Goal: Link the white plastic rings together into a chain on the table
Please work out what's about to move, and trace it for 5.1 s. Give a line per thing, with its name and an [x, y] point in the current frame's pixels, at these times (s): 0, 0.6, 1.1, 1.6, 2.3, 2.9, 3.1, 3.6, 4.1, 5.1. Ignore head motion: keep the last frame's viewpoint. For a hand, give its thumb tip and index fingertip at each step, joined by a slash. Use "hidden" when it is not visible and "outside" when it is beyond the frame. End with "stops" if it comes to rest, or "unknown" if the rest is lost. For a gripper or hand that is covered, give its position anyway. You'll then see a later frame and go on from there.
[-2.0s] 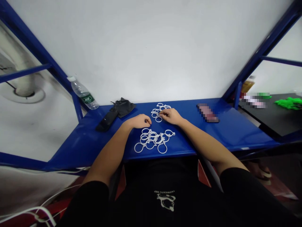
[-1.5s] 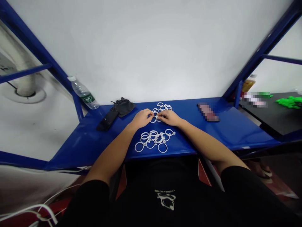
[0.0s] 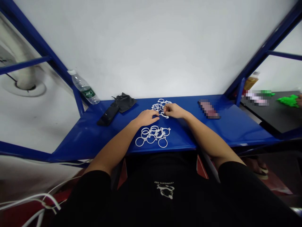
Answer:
white plastic ring: [154, 129] [154, 129] [154, 129] [154, 129] [154, 118] [156, 114] [158, 114] [159, 114] [159, 110] hidden
white plastic ring: hidden hidden hidden hidden hidden hidden hidden hidden [159, 131] [157, 123]
left hand: [157, 118]/[160, 117] [158, 111]/[159, 112] [157, 110]/[160, 110] [157, 110]/[159, 109] [157, 119]/[157, 118] [156, 111]/[158, 112] [157, 111]/[158, 113] [157, 112]/[157, 112] [156, 109]/[157, 109] [158, 121]/[158, 121]
right hand: [167, 114]/[165, 113] [161, 113]/[159, 111] [159, 110]/[159, 110] [159, 110]/[160, 111] [162, 110]/[160, 110] [159, 112]/[159, 112] [160, 112]/[159, 112] [160, 111]/[158, 112] [160, 108]/[158, 108] [162, 110]/[160, 111]

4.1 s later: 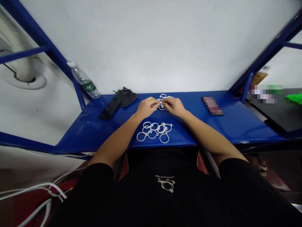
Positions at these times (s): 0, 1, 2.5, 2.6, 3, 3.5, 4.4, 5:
white plastic ring: [154, 126] [152, 123] [152, 117] [152, 117] [152, 117] [152, 117] [159, 106] hidden
white plastic ring: [160, 127] [158, 119] [160, 108] [160, 108] [160, 107] hidden hidden hidden
left hand: [158, 104]/[159, 104] [159, 117]/[159, 116] [159, 105]/[160, 107] [159, 105]/[160, 107] [159, 105]/[161, 106] [157, 112]/[157, 112] [161, 105]/[160, 106] [165, 114]/[164, 113]

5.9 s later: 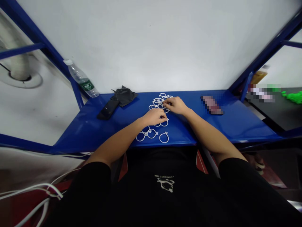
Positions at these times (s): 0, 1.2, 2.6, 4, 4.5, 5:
white plastic ring: [144, 124] [144, 124] [144, 124] [149, 115] [158, 109] hidden
white plastic ring: [158, 124] [152, 120] [159, 106] hidden hidden hidden
left hand: [167, 119]/[166, 121] [157, 105]/[158, 104] [159, 105]/[161, 104] [152, 114]/[152, 115] [157, 106]/[158, 107] [154, 126]/[155, 119]
right hand: [164, 105]/[162, 105] [163, 101]/[161, 101] [161, 105]/[159, 105] [161, 107]/[160, 108] [159, 107]/[158, 108] [166, 100]/[166, 99]

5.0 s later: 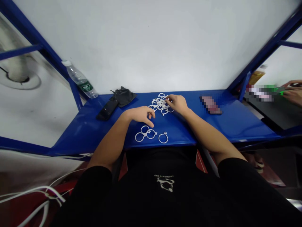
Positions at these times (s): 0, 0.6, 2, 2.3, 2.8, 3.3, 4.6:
white plastic ring: [163, 138] [163, 138] [163, 138] [163, 132] [158, 106] [159, 107] hidden
white plastic ring: [151, 134] [158, 122] hidden hidden hidden hidden hidden
white plastic ring: [145, 129] [145, 129] [145, 129] [145, 129] [145, 129] [145, 129] [156, 106]
left hand: [153, 127]/[154, 119] [160, 123]/[157, 119] [164, 117]/[159, 116] [164, 134]/[161, 130] [156, 106]/[156, 106] [158, 105]/[159, 106] [156, 106]/[157, 106]
right hand: [165, 100]/[165, 99] [161, 106]/[159, 107] [166, 99]/[165, 94] [165, 100]/[164, 98] [159, 106]/[157, 105] stops

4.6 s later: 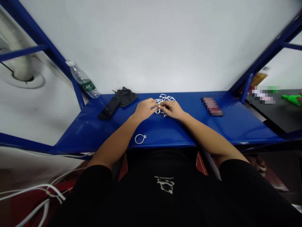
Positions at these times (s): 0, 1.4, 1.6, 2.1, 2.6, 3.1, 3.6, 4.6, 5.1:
white plastic ring: [139, 139] [140, 140] [143, 129] [156, 105] hidden hidden hidden hidden hidden
left hand: [156, 106]/[158, 107] [148, 109]/[146, 108] [151, 106]/[150, 105] [156, 102]/[156, 101] [158, 103]/[159, 100] [160, 110]/[155, 101] [151, 106]/[145, 101] [150, 105]/[152, 101] [159, 113]/[160, 108]
right hand: [159, 107]/[159, 107] [142, 143]/[137, 138] [145, 132]/[146, 131] [156, 107]/[157, 106] [160, 103]/[159, 99] [158, 108]/[159, 97] [169, 100]/[170, 97] [166, 105]/[162, 103] [164, 103]/[161, 103]

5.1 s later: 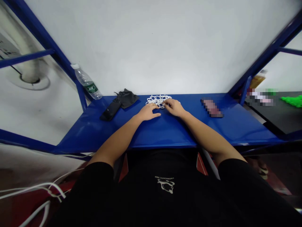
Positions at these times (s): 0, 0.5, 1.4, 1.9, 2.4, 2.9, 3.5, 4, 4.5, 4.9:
white plastic ring: [161, 106] [159, 112] [160, 113] [160, 113] [162, 123] stops
white plastic ring: hidden [176, 104] [176, 104] [174, 103] [172, 102] [160, 113] [160, 110] [161, 112] [157, 111] [160, 122]
left hand: [160, 114]/[160, 110] [160, 109]/[159, 110] [160, 111]/[159, 112] [159, 110]/[159, 112] [162, 116]/[161, 116] [161, 109]/[157, 113] [159, 107]/[156, 111] [160, 111]/[158, 114] [158, 112]/[155, 114] [163, 121]/[160, 121]
right hand: [165, 105]/[161, 105] [161, 108]/[159, 109] [163, 111]/[161, 110] [168, 106]/[162, 100] [176, 106]/[172, 105] [161, 111]/[161, 108] [162, 109]/[162, 111] [163, 111]/[162, 113] [166, 104]/[163, 105] [170, 105]/[167, 101]

